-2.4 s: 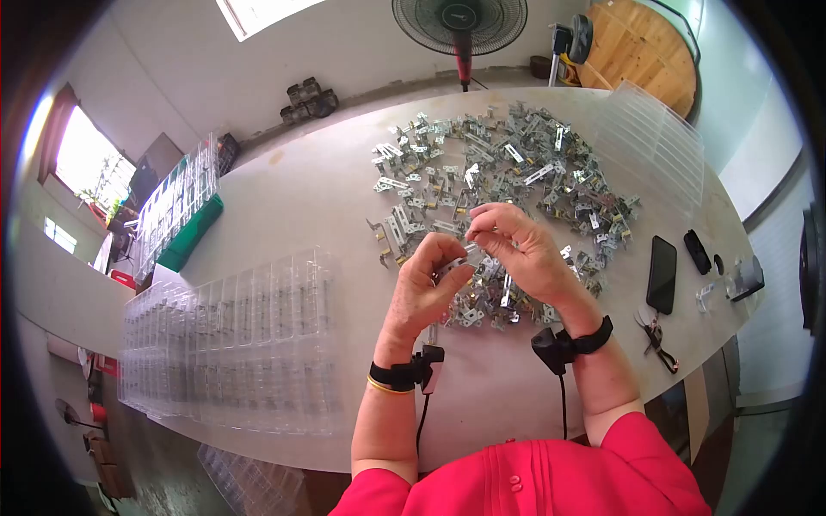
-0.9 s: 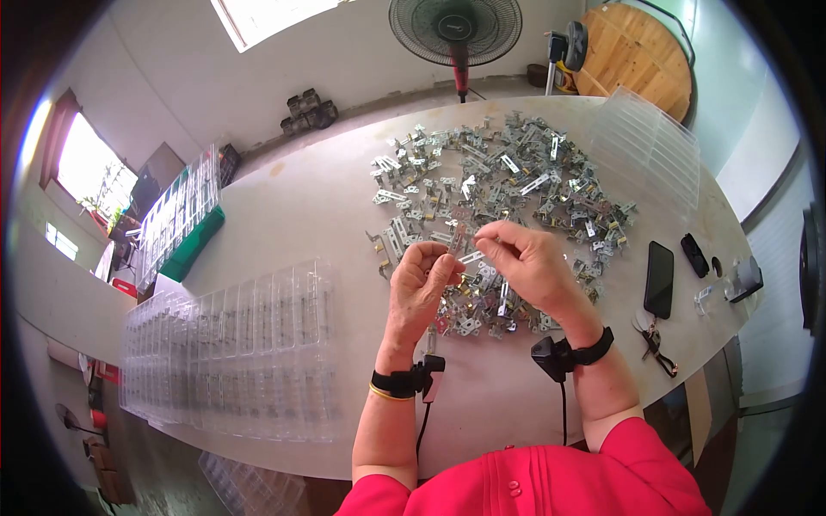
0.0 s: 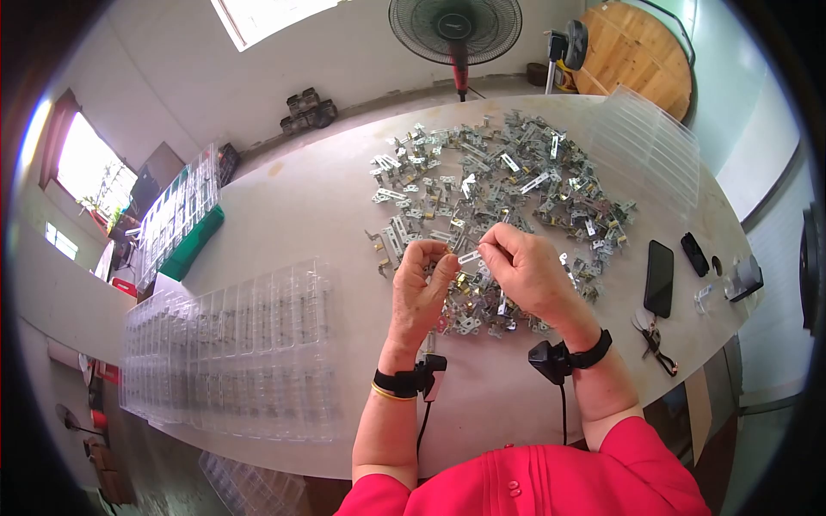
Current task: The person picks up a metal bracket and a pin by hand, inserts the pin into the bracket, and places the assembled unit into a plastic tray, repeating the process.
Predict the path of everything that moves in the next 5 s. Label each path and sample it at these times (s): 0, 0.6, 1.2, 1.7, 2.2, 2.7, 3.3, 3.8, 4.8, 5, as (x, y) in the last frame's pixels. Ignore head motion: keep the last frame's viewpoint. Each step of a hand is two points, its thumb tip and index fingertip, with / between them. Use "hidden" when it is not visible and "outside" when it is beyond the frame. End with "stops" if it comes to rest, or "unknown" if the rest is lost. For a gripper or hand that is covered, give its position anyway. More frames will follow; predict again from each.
slotted metal bracket: (469, 258) (468, 257) (490, 255) (496, 235) (409, 205) (223, 268) (228, 313) hidden hidden hidden
small metal pin: (479, 246) (475, 249) (489, 229) (503, 200) (514, 200) (489, 249) (463, 277) (489, 258) (469, 392) (470, 383)
left hand: (455, 259)/(448, 249) (458, 262)/(453, 250) (477, 267)/(480, 258) (488, 264)/(476, 252) (405, 226)/(396, 226) (228, 280)/(224, 287) (226, 327)/(223, 325) (229, 316)/(224, 313) (432, 293)/(434, 289) (438, 296)/(439, 294)
right hand: (486, 246)/(490, 249) (484, 252)/(492, 255) (497, 224)/(490, 226) (510, 211)/(505, 213) (524, 212)/(514, 204) (514, 260)/(501, 253) (477, 284)/(468, 278) (502, 267)/(495, 261) (481, 389)/(478, 395) (483, 380)/(477, 388)

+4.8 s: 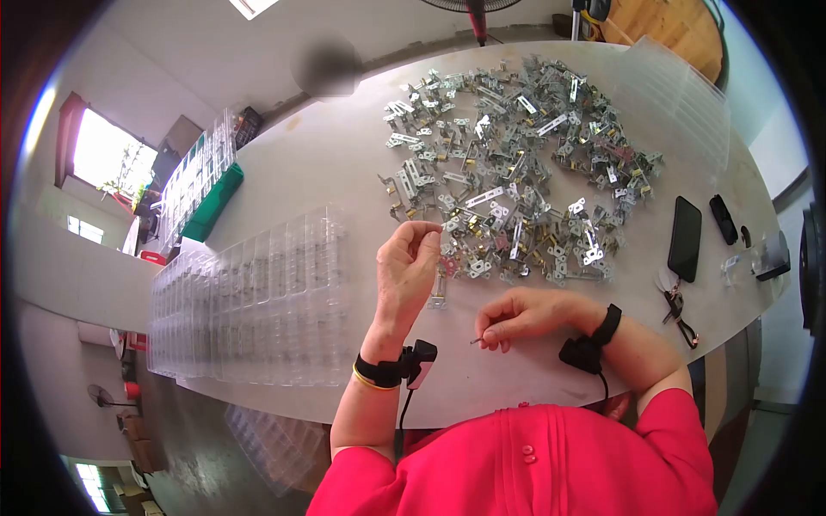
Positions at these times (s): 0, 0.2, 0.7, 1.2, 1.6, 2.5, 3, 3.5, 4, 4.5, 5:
small metal pin: (475, 341) (477, 330) (478, 330) stops
slotted metal bracket: hidden hidden (470, 247) (476, 245) (469, 251) (472, 254) (479, 228) (455, 217) (433, 240) (436, 249) (436, 254)
left hand: (437, 234)/(440, 230) (445, 238)/(447, 236) (476, 244)/(470, 240) (476, 246)/(473, 240) (477, 250)/(474, 241) (482, 256)/(478, 245) (484, 240)/(480, 224) (458, 222)/(454, 218) (434, 236)/(423, 231) (445, 272)/(430, 267) (436, 266)/(420, 257)
right hand: (486, 338)/(484, 345) (489, 328)/(484, 337) (489, 325)/(486, 334) stops

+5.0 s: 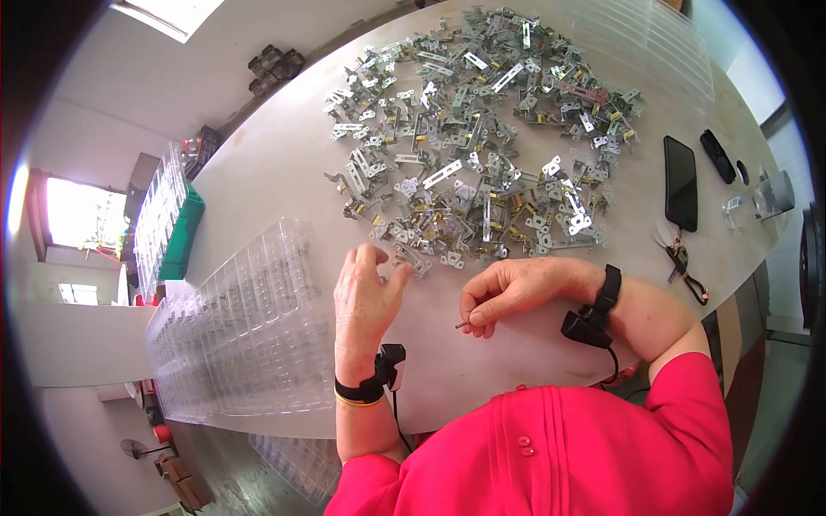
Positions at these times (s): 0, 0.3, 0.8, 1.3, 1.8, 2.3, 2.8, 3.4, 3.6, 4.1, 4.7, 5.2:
slotted metal bracket: (400, 252) (398, 249) (392, 241) (390, 241) (399, 252) (425, 275) (438, 296) (440, 300) (439, 300) (439, 299) (442, 294) (437, 293)
slotted metal bracket: (407, 282) (407, 282) (407, 282) (407, 282) (407, 282) hidden hidden (402, 268) (401, 266) (392, 236) (392, 223) (382, 216)
left hand: (403, 266)/(383, 259) (408, 276)/(389, 266) (401, 267)/(385, 269) (382, 242)/(372, 242) (377, 245)/(370, 249) (397, 263)/(386, 263) (421, 281)/(409, 280) (405, 291)/(383, 288) (396, 288)/(383, 289) (373, 257)/(366, 264) (394, 252)/(393, 254) (427, 264)/(444, 271)

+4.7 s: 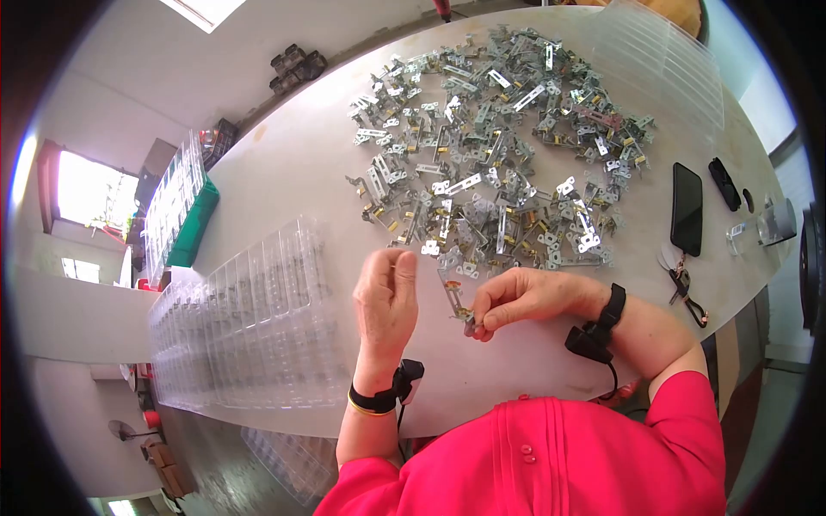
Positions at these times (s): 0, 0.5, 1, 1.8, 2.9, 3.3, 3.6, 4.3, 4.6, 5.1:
small metal pin: (476, 328) (475, 333) (467, 294) (465, 282) (477, 272) (468, 279) (471, 279) (471, 273) (481, 266) (458, 321)
slotted metal bracket: (456, 299) (451, 298) (447, 300) (453, 287) (464, 296) (438, 300) (443, 289) (473, 298) (476, 305) (426, 283)
left hand: (412, 257)/(410, 259) (443, 270)/(458, 279) (445, 276)/(458, 291) (452, 282)/(454, 290) (455, 288)/(467, 300) (434, 273)/(454, 289) (436, 277)/(452, 292) (463, 294)/(466, 303) (460, 302)/(471, 311) (407, 283)/(432, 272)
right hand: (488, 324)/(481, 331) (485, 327)/(481, 335) (478, 298)/(478, 309) (476, 288)/(478, 295) (487, 273)/(488, 279) (478, 289)/(475, 289) (479, 290)/(478, 288) (482, 280)/(476, 286) (488, 272)/(489, 277) (467, 326)/(466, 329)

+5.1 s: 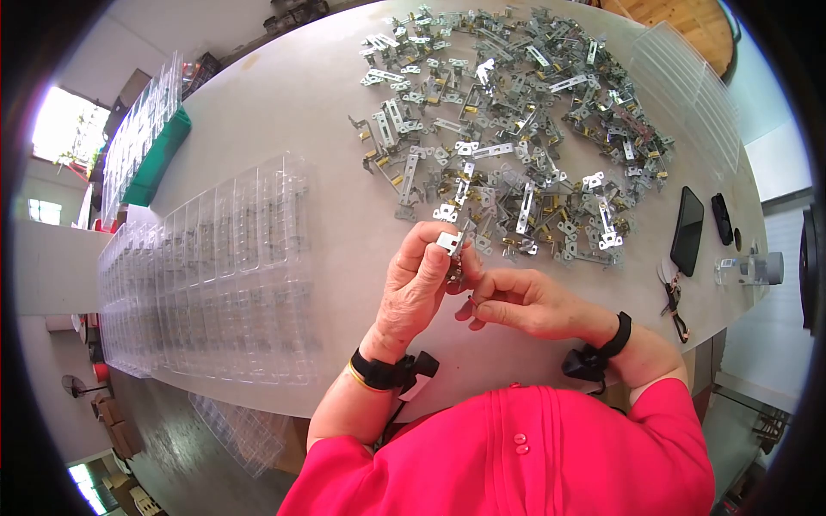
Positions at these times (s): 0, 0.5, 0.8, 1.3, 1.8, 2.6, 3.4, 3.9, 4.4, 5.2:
small metal pin: (471, 302) (505, 261) (513, 267) (499, 273) (500, 252) (494, 257) (499, 246) (499, 251) (499, 255) (505, 253)
slotted metal bracket: (456, 255) (463, 246) (463, 259) (470, 276) (468, 262) (471, 268) (469, 251) (473, 253) (478, 276) (481, 286)
left hand: (431, 251)/(457, 243) (428, 252)/(457, 226) (410, 244)/(466, 223) (470, 269)/(476, 266) (472, 255)/(468, 247) (480, 270)/(477, 257) (463, 251)/(460, 243) (469, 259)/(464, 248) (486, 284)/(476, 261) (500, 296)/(485, 262)
right hand: (482, 310)/(478, 312) (514, 269)/(507, 270) (519, 284)/(520, 280) (510, 287)/(515, 281) (510, 268)/(512, 265) (507, 266)/(504, 265) (509, 260)/(509, 265) (508, 262)/(509, 264) (510, 265)/(496, 258) (516, 259)/(509, 256)

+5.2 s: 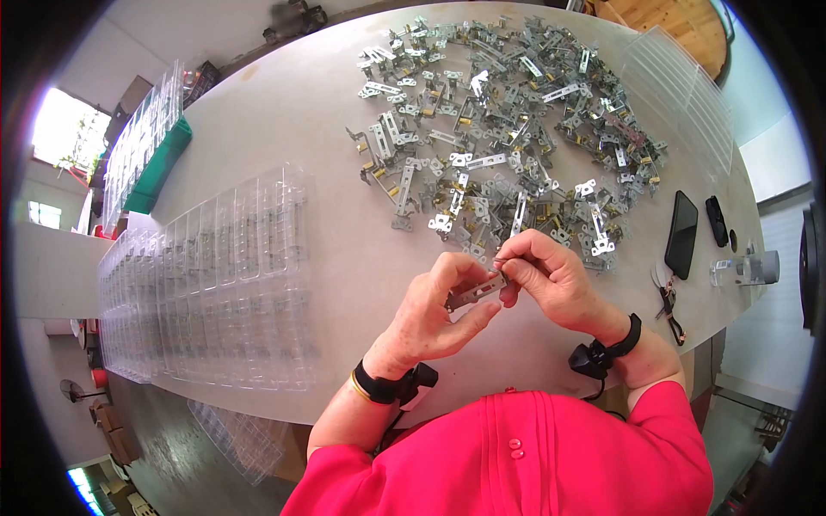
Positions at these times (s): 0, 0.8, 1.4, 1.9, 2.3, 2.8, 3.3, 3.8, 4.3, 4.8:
small metal pin: (498, 261) (518, 234) (497, 249) (492, 269) (490, 264) (493, 263) (495, 261) (490, 262) (479, 307) (469, 326)
slotted metal bracket: (475, 293) (497, 267) (477, 253) (492, 264) (487, 259) (488, 257) (485, 264) (475, 271) (442, 247) (226, 260)
left hand: (493, 303)/(479, 270) (482, 289)/(479, 271) (470, 269)/(467, 257) (479, 277)/(483, 267) (476, 274)/(477, 262) (475, 272)/(471, 262) (480, 276)/(473, 264) (476, 276)/(468, 267) (436, 254)/(426, 245) (236, 278)/(228, 274)
right hand: (509, 266)/(502, 264) (530, 245)/(524, 230) (510, 262)/(509, 251) (502, 275)/(505, 282) (503, 274)/(503, 281) (503, 268)/(499, 270) (505, 266)/(497, 267) (501, 262)/(495, 265) (492, 294)/(487, 297) (482, 326)/(480, 329)

